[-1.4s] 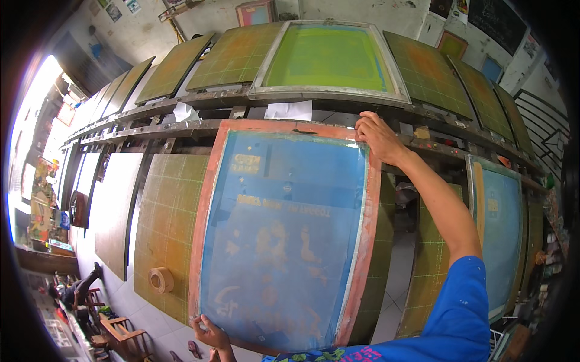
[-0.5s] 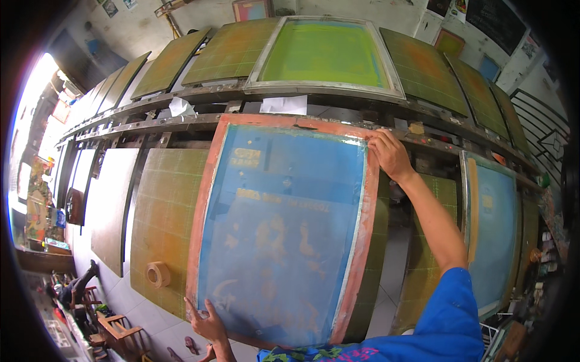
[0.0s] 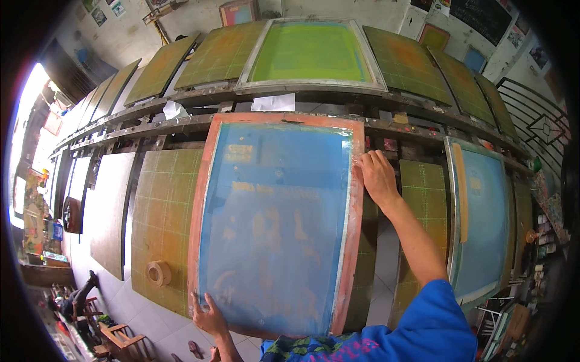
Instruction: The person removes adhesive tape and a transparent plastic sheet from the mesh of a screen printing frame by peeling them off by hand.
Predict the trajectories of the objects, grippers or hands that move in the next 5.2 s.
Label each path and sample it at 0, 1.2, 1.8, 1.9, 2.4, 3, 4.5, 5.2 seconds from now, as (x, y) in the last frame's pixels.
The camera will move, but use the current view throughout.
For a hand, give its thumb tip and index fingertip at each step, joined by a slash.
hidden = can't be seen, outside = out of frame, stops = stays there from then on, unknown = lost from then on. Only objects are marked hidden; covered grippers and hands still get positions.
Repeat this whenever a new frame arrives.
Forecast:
clear adhesive tape strip: (355, 165) (358, 196) (353, 240) (350, 251) (347, 290) (358, 310) outside outside
left hand: (205, 296)/(192, 294) (208, 291)/(193, 289) (199, 291)/(192, 287) (182, 296)/(185, 290) (310, 294)/(319, 269) (344, 306)/(343, 298) outside outside
right hand: (361, 165)/(363, 160) (357, 195)/(359, 192) (350, 272)/(352, 267) (345, 289)/(347, 285) (338, 334)/(341, 329) (401, 318)/(406, 312) (330, 343)/(312, 323) (343, 311)/(320, 300)

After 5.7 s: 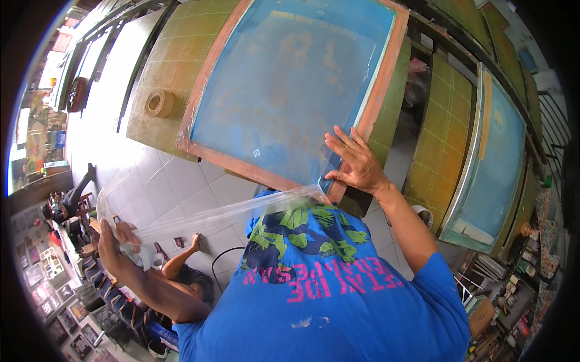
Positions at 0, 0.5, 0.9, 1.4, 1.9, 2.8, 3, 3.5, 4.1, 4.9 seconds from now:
clear adhesive tape strip: (159, 232) (115, 202) (84, 192) (101, 199) (124, 211) (139, 227) (121, 225) (126, 176) (145, 143) (158, 160)
left hand: (98, 224)/(116, 225) (39, 200)/(43, 195) (34, 189)/(39, 179) (48, 194)/(58, 189) (110, 230)/(112, 188) (122, 218)/(118, 189) (85, 220)/(92, 202) (134, 174)/(135, 162) (146, 139)/(162, 127) (176, 177)/(150, 130)
right hand: (327, 178)/(327, 141) (328, 179)/(328, 142) (325, 193)/(319, 177) (328, 157)/(331, 156) (308, 142)/(304, 139) (162, 223)/(161, 174) (173, 230)/(175, 216) (116, 163)/(116, 152) (135, 122)/(143, 115) (185, 132)/(161, 143)

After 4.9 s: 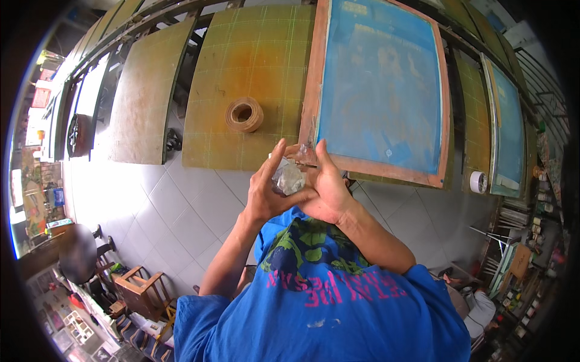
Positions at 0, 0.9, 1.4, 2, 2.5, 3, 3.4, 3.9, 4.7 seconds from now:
wooden screen printing frame with blue mesh: (382, 89) (382, 89) (382, 89) (382, 89) (382, 89) (382, 89) (382, 89) (382, 89) (390, 49)
clear adhesive tape strip: (288, 177) (291, 167) (297, 167) (281, 168) (292, 157) (290, 156) (293, 115) (299, 116) (289, 114)
clear adhesive tape strip: (322, 68) (322, 68) (322, 68) (322, 68) (322, 68) (322, 68) (322, 68) (322, 68) (330, 21)
left hand: (313, 193)/(286, 138) (301, 172)/(294, 148) (308, 174)/(301, 148) (290, 163)/(290, 154) (305, 160)/(296, 146) (300, 161)/(290, 140) (305, 114)/(281, 92) (310, 113)/(292, 95) (300, 107)/(274, 96)
right hand: (323, 140)/(279, 158) (334, 161)/(329, 156) (326, 155)/(325, 152) (343, 170)/(331, 154) (338, 161)/(337, 155) (314, 169)/(319, 164) (329, 147)/(333, 142) (342, 29)/(349, 31) outside

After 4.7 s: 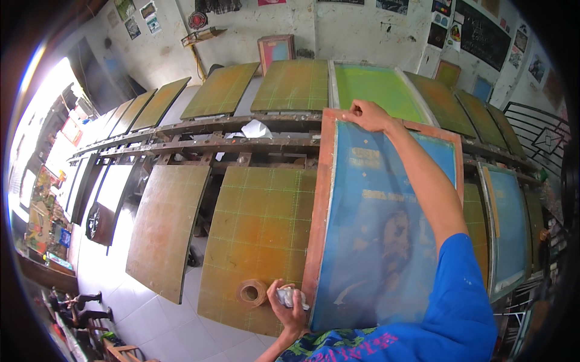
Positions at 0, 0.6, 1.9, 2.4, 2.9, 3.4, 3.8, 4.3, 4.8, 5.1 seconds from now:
wooden screen printing frame with blue mesh: (385, 222) (437, 119) (454, 128) (445, 119) (452, 128) (463, 137) (465, 140) stops
clear adhesive tape strip: (289, 297) (303, 204) (263, 1) (268, 9) (264, 30) (264, 35) (262, 38) (263, 38) (270, 37) (264, 37)
clear adhesive tape strip: (326, 217) (352, 121) (348, 142) (346, 125) (354, 132) (359, 141) (364, 147) (358, 145) stops
left hand: (299, 291)/(277, 280) (326, 217)/(315, 195) unknown

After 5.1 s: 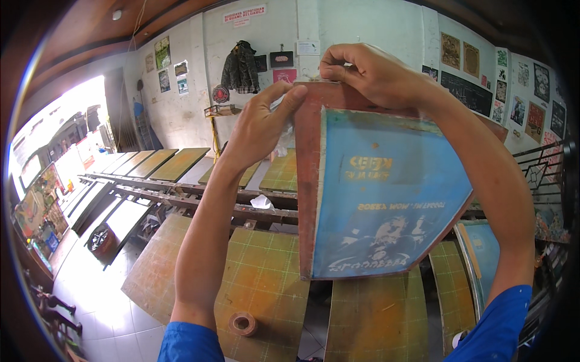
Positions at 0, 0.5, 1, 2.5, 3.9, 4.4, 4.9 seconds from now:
wooden screen printing frame with blue mesh: (386, 187) (379, 179) (384, 185) (383, 174) (384, 175) (385, 182) (386, 188)
clear adhesive tape strip: (284, 143) (269, 133) (284, 134) (292, 130) hidden hidden hidden
clear adhesive tape strip: (319, 188) (304, 185) (316, 185) (317, 156) (325, 182) (322, 226) (319, 252)
left hand: (305, 88)/(300, 104) (281, 85)/(284, 96) (300, 82)/(296, 103) (309, 79)/(306, 85) (305, 74)/(303, 87) (305, 72)/(299, 82) (304, 71)/(297, 88)
right hand: (321, 73)/(330, 75) (371, 22)/(366, 39) (321, 71)/(322, 67) (331, 77)/(334, 69) (326, 220)/(330, 221) (318, 273)/(320, 270) (316, 307)/(316, 305)

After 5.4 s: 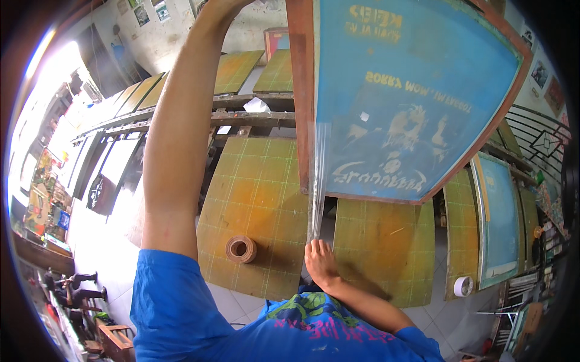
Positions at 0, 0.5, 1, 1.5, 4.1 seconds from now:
wooden screen printing frame with blue mesh: (406, 91) (403, 97) (407, 99) (407, 99) (436, 190)
clear adhesive tape strip: hidden hidden (231, 41) (301, 188) (237, 279)
clear adhesive tape strip: (318, 183) (318, 205) (312, 207) (311, 211) (287, 250)
left hand: outside outside (272, 34)/(246, 39) (315, 165)/(313, 170) (243, 283)/(241, 273)
right hand: (309, 252)/(311, 250) (310, 272)/(312, 271) (308, 274)/(310, 273) (306, 289)/(313, 285) (435, 274)/(448, 270)

